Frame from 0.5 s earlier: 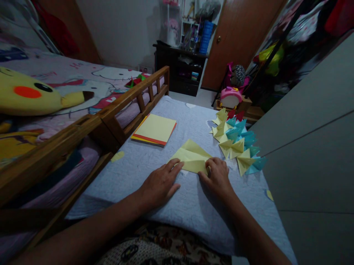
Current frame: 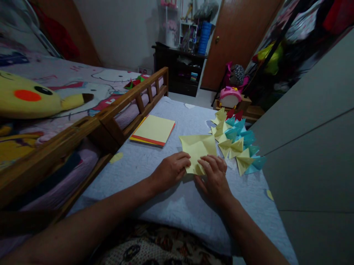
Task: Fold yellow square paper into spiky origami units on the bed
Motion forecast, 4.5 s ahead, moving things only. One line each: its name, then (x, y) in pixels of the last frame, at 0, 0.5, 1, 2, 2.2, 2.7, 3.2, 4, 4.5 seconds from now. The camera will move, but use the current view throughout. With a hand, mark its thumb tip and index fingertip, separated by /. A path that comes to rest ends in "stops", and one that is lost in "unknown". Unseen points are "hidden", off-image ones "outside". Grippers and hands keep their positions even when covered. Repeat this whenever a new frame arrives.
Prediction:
creased yellow origami sheet: (197, 151) (193, 159) (191, 158) stops
left hand: (182, 168)/(190, 169) (172, 165)/(178, 166) (172, 170)/(174, 173) (173, 164)/(172, 167) (171, 163)/(171, 166) (178, 174)/(185, 169) (185, 196)/(189, 176) (186, 203)/(189, 175) (183, 191)/(184, 172)
right hand: (199, 173)/(198, 163) (203, 174)/(197, 172) (195, 182)/(187, 176) (201, 166)/(203, 171) (201, 166)/(203, 171) (200, 166)/(202, 171) (202, 166)/(203, 163) (202, 165)/(203, 167) (200, 169)/(199, 171)

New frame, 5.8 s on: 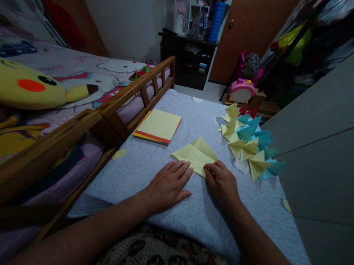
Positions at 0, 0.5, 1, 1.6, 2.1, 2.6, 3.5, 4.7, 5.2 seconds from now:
left hand: (190, 192)/(193, 171) (191, 193)/(193, 171) (190, 192)/(193, 169) (191, 191)/(192, 169) (191, 191)/(193, 170) (191, 190)/(191, 170) (187, 183)/(183, 163) (180, 182)/(179, 162) (175, 177)/(175, 158)
right hand: (207, 169)/(203, 170) (200, 177)/(194, 170) (199, 179)/(193, 170) (200, 180)/(192, 170) (200, 180)/(192, 171) stops

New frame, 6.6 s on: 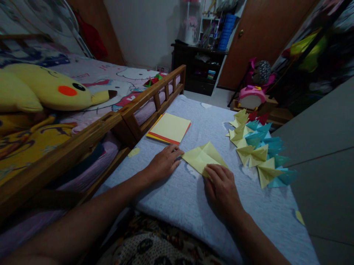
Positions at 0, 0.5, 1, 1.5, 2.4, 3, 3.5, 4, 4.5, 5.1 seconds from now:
left hand: (179, 162)/(185, 156) (180, 160)/(182, 160) (182, 157)/(181, 160) (180, 158)/(181, 159) (181, 156)/(180, 159) (176, 157)/(182, 155) (184, 177)/(185, 163) (184, 177)/(183, 160) (179, 173)/(180, 156) (195, 192)/(200, 173)
right hand: (208, 177)/(204, 169) (213, 173)/(214, 162) (214, 173)/(212, 165) stops

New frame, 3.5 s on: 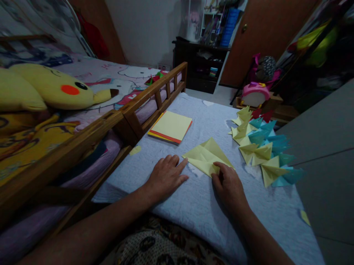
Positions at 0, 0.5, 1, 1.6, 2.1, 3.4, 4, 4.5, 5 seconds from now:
left hand: (186, 175)/(186, 161) (185, 175)/(185, 159) (180, 171)/(181, 155) (196, 190)/(201, 171) (195, 190)/(202, 170) (196, 191)/(202, 170) (196, 187)/(199, 168) (194, 186)/(199, 170) (192, 184)/(198, 170)
right hand: (216, 173)/(214, 165) (216, 173)/(213, 165) (215, 174)/(213, 165) (215, 174)/(213, 165) (218, 172)/(216, 164) (209, 177)/(203, 171) (209, 186)/(205, 175) (218, 195)/(214, 184) (230, 167)/(230, 155)

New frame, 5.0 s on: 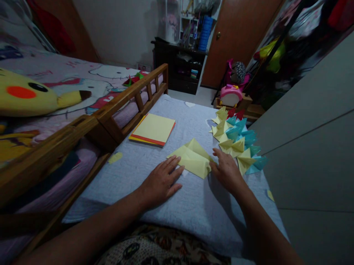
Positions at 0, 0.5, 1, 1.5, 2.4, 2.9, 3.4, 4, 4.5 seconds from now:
creased yellow origami sheet: (192, 158) (194, 154) (192, 147) (190, 152) (194, 150) (192, 152) (189, 154) (189, 156) (188, 158)
left hand: (178, 184)/(184, 169) (187, 169)/(199, 153) (173, 164)/(178, 167) (169, 163)/(175, 164) (173, 160)/(179, 153) (179, 161)/(184, 158) (185, 168)/(184, 171) (184, 171)/(185, 174) (186, 176)/(184, 181)
right hand: (212, 163)/(211, 152) (209, 158)/(210, 150) (201, 170)/(206, 148) (204, 170)/(198, 158) (200, 165)/(192, 161) (197, 170)/(189, 166) (199, 166)/(195, 169) (206, 167)/(201, 169) (207, 176)/(202, 170)

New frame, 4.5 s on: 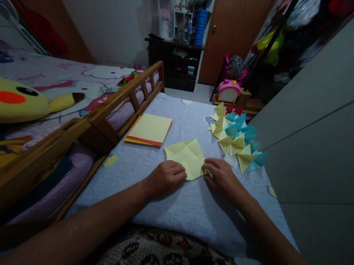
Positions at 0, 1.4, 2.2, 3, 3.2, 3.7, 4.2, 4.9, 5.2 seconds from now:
left hand: (185, 176)/(183, 181) (182, 170)/(180, 172) (177, 169)/(179, 163) (176, 169)/(179, 167) (176, 169)/(179, 167) (184, 177)/(191, 175) (190, 198)/(192, 177) stops
right hand: (207, 175)/(201, 168) (207, 167)/(205, 167) stops

